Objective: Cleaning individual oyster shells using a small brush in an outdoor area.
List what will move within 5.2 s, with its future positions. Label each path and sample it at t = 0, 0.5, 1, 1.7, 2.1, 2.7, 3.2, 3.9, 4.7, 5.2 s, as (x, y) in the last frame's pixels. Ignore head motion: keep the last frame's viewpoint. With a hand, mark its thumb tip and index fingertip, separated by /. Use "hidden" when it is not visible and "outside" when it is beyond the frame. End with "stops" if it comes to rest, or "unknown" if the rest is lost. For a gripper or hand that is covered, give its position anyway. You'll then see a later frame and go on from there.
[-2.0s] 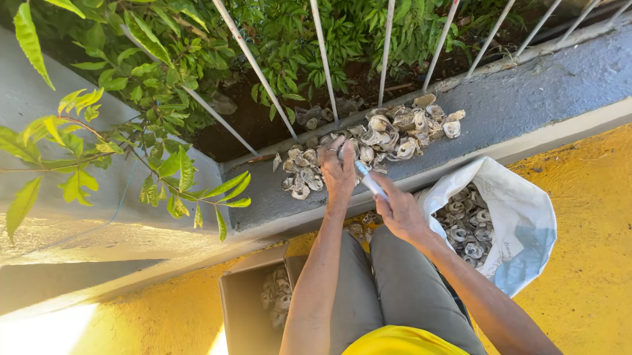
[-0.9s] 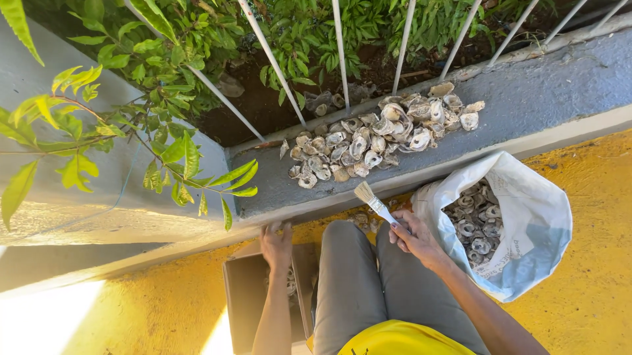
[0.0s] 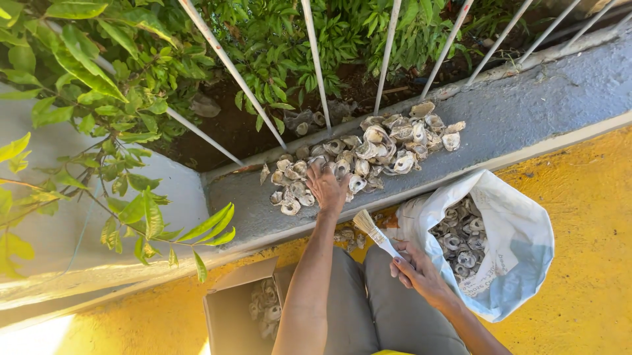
small paintbrush with white handle: (380, 238) (377, 228) (349, 234) (343, 236) (348, 228) (352, 230) (364, 203) (359, 216) (357, 214) (354, 206)
oyster shell: (329, 170) (317, 181) (324, 194) (321, 197) (323, 196) (330, 189) (333, 197) (332, 193) (327, 193) (324, 191)
left hand: (348, 179)/(337, 179) (327, 187)/(319, 166) (311, 196)/(324, 179) (303, 200)/(318, 180) (307, 199)/(322, 181) (313, 190)/(329, 171) (316, 190)/(330, 169) (315, 193)/(329, 169) (314, 194)/(329, 178) (311, 192)/(324, 180)
right hand: (395, 259)/(388, 250) (393, 252)/(388, 241) (367, 253)/(359, 231) (360, 256)/(349, 234) (367, 246)/(355, 226) (373, 250)/(360, 229) (385, 227)/(374, 209) (380, 241)/(370, 218) (380, 238)/(370, 215) (378, 230)/(366, 207)

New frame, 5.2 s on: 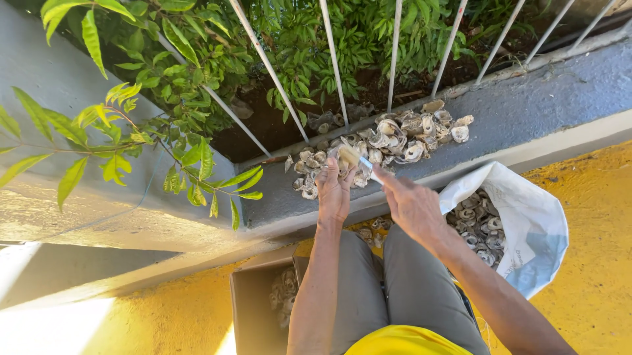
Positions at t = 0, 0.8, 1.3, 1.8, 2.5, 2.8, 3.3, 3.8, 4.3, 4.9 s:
small paintbrush with white handle: (367, 167) (361, 184) (370, 182) (361, 199) (374, 187) (359, 178) (367, 193) (360, 185) (368, 175) (371, 172)
oyster shell: (342, 161) (339, 158) (335, 165) (332, 173) (328, 180) (343, 183) (336, 180) (337, 179) (343, 179) (342, 181)
left hand: (331, 160)/(342, 152) (328, 160)/(339, 148) (318, 164)/(333, 155) (310, 166)/(338, 151) (307, 170)/(334, 155) (325, 167)/(350, 160) (322, 166)/(347, 158) (317, 167)/(338, 156) (323, 166)/(338, 158) (324, 169)/(344, 163)
right hand: (388, 188)/(378, 167) (377, 203)/(366, 183) (389, 202)/(383, 180) (381, 216)/(370, 195) (396, 203)/(388, 184) (380, 195)/(370, 177) (390, 209)/(379, 192) (383, 200)/(370, 182) (388, 195)/(379, 175) (390, 191)/(382, 173)

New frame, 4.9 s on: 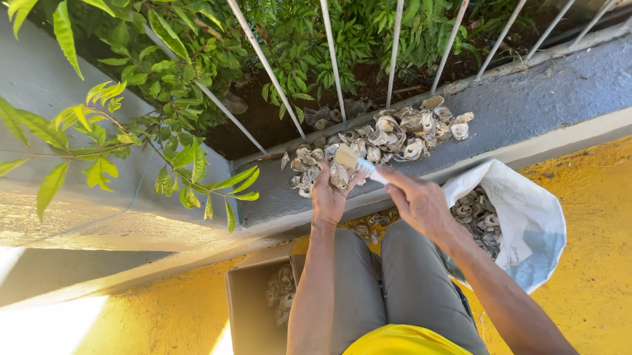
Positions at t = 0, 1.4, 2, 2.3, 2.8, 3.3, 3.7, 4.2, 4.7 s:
small paintbrush with white handle: (368, 169) (366, 178) (366, 184) (374, 190) (374, 191) (378, 202) (377, 204) stops
oyster shell: (339, 177) (335, 176) (328, 184) (320, 178) (320, 175) (274, 265) hidden hidden hidden
left hand: (320, 164)/(341, 158) (317, 162)/(340, 151) (316, 169)/(336, 163) (330, 170)/(324, 160) (339, 169)/(327, 161) (286, 261)/(274, 256) (310, 200)/(303, 195) (387, 144)/(381, 124) (379, 142)/(379, 124)
right hand: (387, 188)/(379, 170) (385, 197)/(378, 177) (382, 198)/(378, 182) (388, 206)/(384, 202) (386, 209)/(384, 201) (389, 223)/(385, 213) (387, 225)/(389, 215) (382, 226)/(384, 218) (381, 225)/(384, 217)

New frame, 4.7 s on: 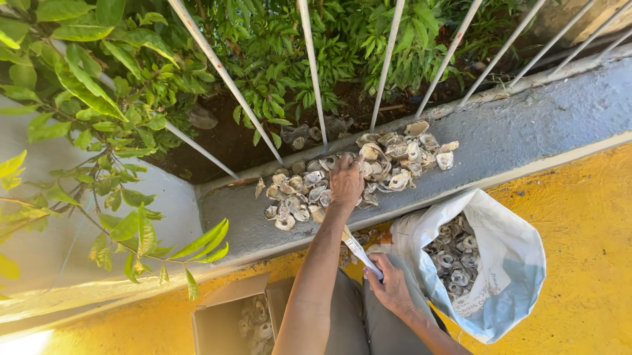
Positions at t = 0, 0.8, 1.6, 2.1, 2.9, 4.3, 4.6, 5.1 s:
small paintbrush with white handle: (357, 249) (357, 241) (337, 243) (337, 245) (347, 230) (341, 239) (343, 244) (349, 231)
oyster shell: (350, 160) (305, 204) (306, 219) (309, 220) (316, 218) (314, 210) (316, 209) (317, 217)
left hand: (361, 174)/(361, 155) (288, 203)/(303, 194) (292, 219)/(311, 217) (297, 216)/(319, 215) (302, 212)/(319, 207) (296, 207)/(319, 203) (303, 202)/(320, 211) (301, 208)/(323, 207)
right hand: (366, 270)/(369, 260) (372, 264)/(373, 243) (352, 258)/(345, 238) (353, 263)/(345, 240) (362, 244)/(353, 224) (355, 257)/(346, 236) (361, 260)/(348, 236) (367, 249)/(358, 227)

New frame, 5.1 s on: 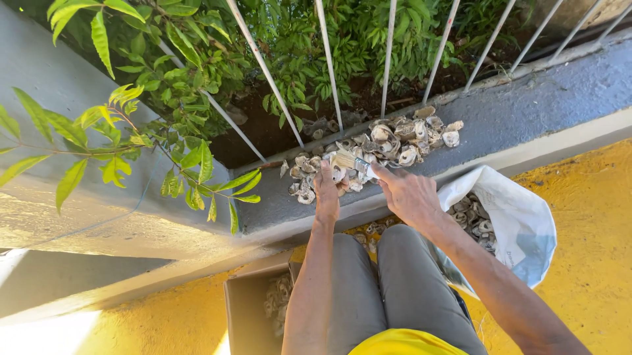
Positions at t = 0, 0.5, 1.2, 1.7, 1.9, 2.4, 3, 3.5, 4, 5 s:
small paintbrush with white handle: (365, 168) (369, 165) (367, 187) (370, 171) (361, 184) (368, 175) (367, 181) (362, 196) (358, 187) (366, 189)
oyster shell: (337, 172) (338, 172) (329, 172) (331, 174) (328, 173) (328, 178) (328, 178) (323, 179) (330, 184) (332, 179)
left hand: (323, 161)/(343, 164) (323, 163)/(344, 169) (317, 165)/(334, 159) (321, 165)/(338, 172) (317, 164)/(332, 168) (319, 167)/(328, 162) (323, 169)/(330, 159) (306, 169)/(328, 166) (313, 168)/(328, 166) (310, 170)/(320, 169)
right hand: (382, 182)/(373, 163) (381, 184)/(375, 166) (385, 203)/(378, 184) (386, 186)/(379, 170) (378, 199)/(371, 181) (386, 192)/(380, 172) (384, 198)/(378, 179) (382, 212)/(373, 191) (377, 204)/(367, 184) (384, 205)/(377, 184)

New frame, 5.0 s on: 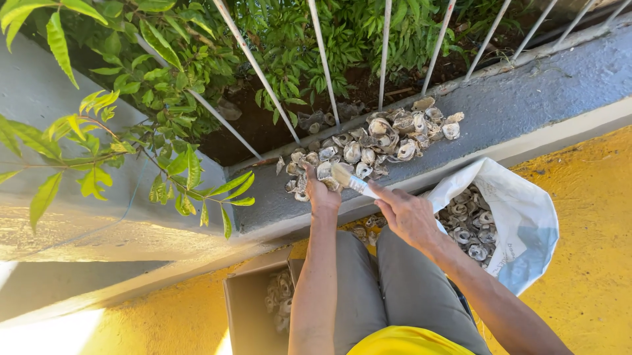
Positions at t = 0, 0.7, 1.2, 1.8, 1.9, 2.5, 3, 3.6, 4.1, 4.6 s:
small paintbrush with white handle: (360, 185) (363, 174) (358, 189) (365, 188) (360, 187) (363, 188) (371, 180) (365, 178) (368, 172) (367, 179)
left hand: (305, 165)/(315, 164) (309, 166)/(323, 163) (307, 169)/(324, 160) (308, 173)/(323, 162) (307, 172)/(325, 162) (307, 177)/(326, 167) (305, 173)/(318, 169) (323, 169)/(331, 176) (321, 166)/(329, 175) (316, 166)/(326, 179)
right hand: (379, 202)/(371, 181) (382, 190)/(375, 171) (376, 208)/(369, 187) (382, 206)/(376, 187) (377, 206)/(372, 185) (380, 205)/(375, 186) (390, 198)/(382, 178) (385, 193)/(376, 177) (386, 189)/(379, 171) (383, 196)/(379, 177)

